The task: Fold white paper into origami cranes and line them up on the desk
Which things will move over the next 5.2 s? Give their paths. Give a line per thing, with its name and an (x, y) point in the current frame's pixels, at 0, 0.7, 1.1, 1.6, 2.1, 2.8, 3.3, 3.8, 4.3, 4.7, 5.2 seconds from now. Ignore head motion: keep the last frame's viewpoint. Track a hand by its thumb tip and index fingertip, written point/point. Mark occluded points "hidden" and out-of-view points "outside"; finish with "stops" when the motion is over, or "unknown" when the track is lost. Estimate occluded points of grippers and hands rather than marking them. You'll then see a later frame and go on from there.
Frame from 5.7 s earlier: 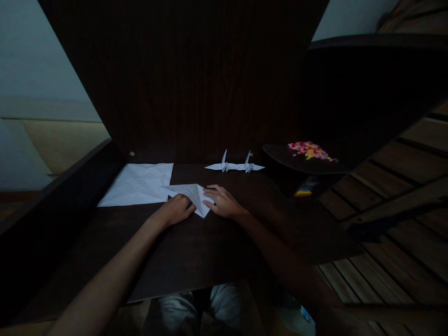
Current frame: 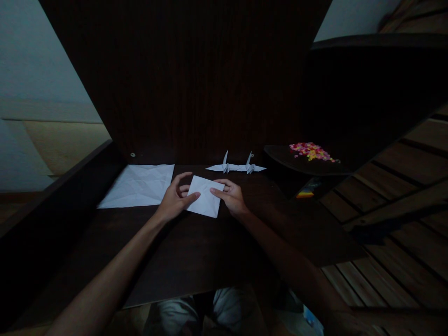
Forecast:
left hand: (201, 193)/(193, 176) (200, 203)/(199, 179) (197, 203)/(200, 191) (195, 208)/(200, 192) (200, 204)/(192, 186) (203, 204)/(205, 200) (199, 207)/(203, 192) (198, 210)/(204, 194) (198, 210)/(205, 195) (200, 211)/(206, 197) (207, 210)/(207, 195)
right hand: (210, 190)/(214, 183) (217, 186)/(215, 182) (213, 196)/(210, 193) (210, 206)/(201, 198) (208, 213)/(203, 199) (208, 211)/(205, 193) (209, 215)/(202, 191) (222, 207)/(212, 199) (224, 203)/(214, 199) (217, 196)/(213, 194) (209, 198)/(209, 196)

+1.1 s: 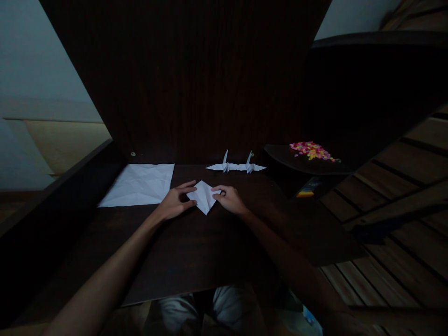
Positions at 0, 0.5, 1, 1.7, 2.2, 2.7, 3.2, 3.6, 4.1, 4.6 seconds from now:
left hand: (198, 202)/(200, 190) (195, 207)/(200, 191) (200, 203)/(192, 185) (203, 203)/(206, 199) (199, 206)/(204, 192) (199, 209)/(205, 193) (198, 209)/(205, 194) (200, 209)/(206, 196) (207, 209)/(207, 194) (208, 211)/(208, 194)
right hand: (214, 195)/(210, 192) (210, 205)/(202, 197) (208, 212)/(203, 198) (209, 210)/(205, 192) (210, 214)/(202, 190) (222, 206)/(213, 198) (224, 202)/(215, 198) (217, 195)/(213, 193) (210, 197)/(209, 196) (211, 195)/(212, 189)

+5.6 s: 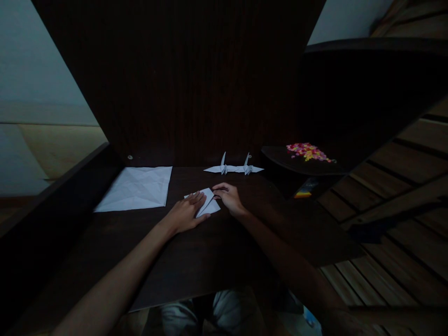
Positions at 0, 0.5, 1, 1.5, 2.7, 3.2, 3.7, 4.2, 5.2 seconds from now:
partly folded white origami paper: (206, 202) (200, 196) (200, 193) (203, 199) (213, 209) (209, 193) (203, 188) (203, 194) (207, 196)
left hand: (209, 216)/(208, 198) (200, 205)/(202, 202) (187, 185)/(190, 188) (200, 198)/(198, 192) (202, 216)/(207, 208) (201, 206)/(203, 191) (198, 197)/(197, 185) (200, 205)/(203, 189) (209, 211)/(208, 197)
right hand: (214, 192)/(214, 189) (217, 193)/(209, 186) (210, 190)/(213, 186) (211, 193)/(209, 188) (212, 198)/(209, 191) (219, 188)/(214, 173) (215, 201)/(208, 188) (215, 197)/(211, 193) (212, 190)/(211, 187)

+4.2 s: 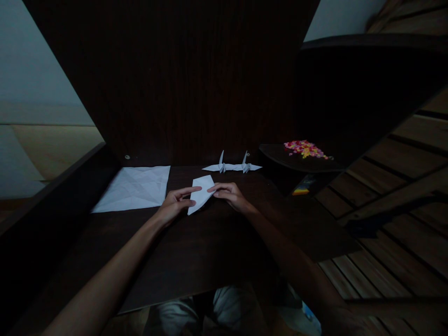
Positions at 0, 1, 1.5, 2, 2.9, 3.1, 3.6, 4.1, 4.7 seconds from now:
partly folded white origami paper: (201, 192) (205, 195) (207, 193) (208, 194) (209, 192) (208, 192) (206, 198) (206, 202) (203, 205)
left hand: (199, 204)/(201, 188) (207, 209)/(206, 196) (209, 217)/(209, 194) (210, 219)/(209, 193) (209, 216)/(209, 193) (209, 218)/(208, 195) (204, 199)/(205, 190) (202, 198)/(202, 193) (203, 197)/(196, 184)
right hand: (213, 196)/(209, 192) (210, 188)/(210, 186) (212, 186)/(211, 183) (212, 186)/(211, 183) (214, 184)/(213, 182) (213, 185)/(212, 183) (210, 189)/(209, 187) (208, 193)/(207, 190) (204, 198)/(206, 190)

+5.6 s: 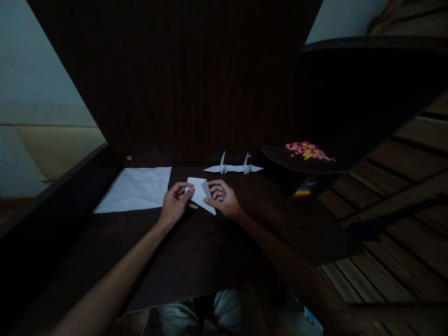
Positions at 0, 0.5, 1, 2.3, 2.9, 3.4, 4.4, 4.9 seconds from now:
partly folded white origami paper: (199, 193) (202, 191) (205, 203) (209, 206) (212, 204) (210, 202) (204, 201) (202, 204)
left hand: (196, 189)/(193, 188) (196, 187)/(195, 189) (204, 199)/(193, 179) (203, 199)/(199, 191) (203, 199)/(201, 191) (206, 201)/(201, 186) (203, 197)/(199, 185) (200, 195)/(199, 195)
right hand: (204, 202)/(208, 186) (208, 193)/(210, 186) (206, 198)/(206, 191) (207, 199)/(204, 190) (212, 189)/(211, 192) (214, 184)/(211, 187) (207, 198)/(206, 184) (206, 195)/(207, 192)

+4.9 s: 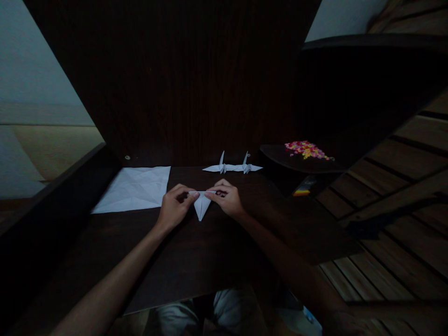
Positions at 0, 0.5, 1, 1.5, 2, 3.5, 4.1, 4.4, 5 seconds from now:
left hand: (199, 195)/(198, 195) (198, 193)/(198, 193) (195, 198)/(197, 192) (198, 200)/(200, 192) (199, 197)/(199, 193) (190, 212)/(194, 205) (193, 209)/(198, 195) (194, 209)/(199, 194) (192, 206)/(195, 205)
right hand: (205, 195)/(206, 192) (207, 189)/(207, 188) (206, 194)/(204, 189) (209, 190)/(207, 187) (217, 195)/(209, 187) (213, 215)/(208, 207) (213, 219)/(206, 199) (212, 218)/(206, 197) (213, 214)/(207, 197)

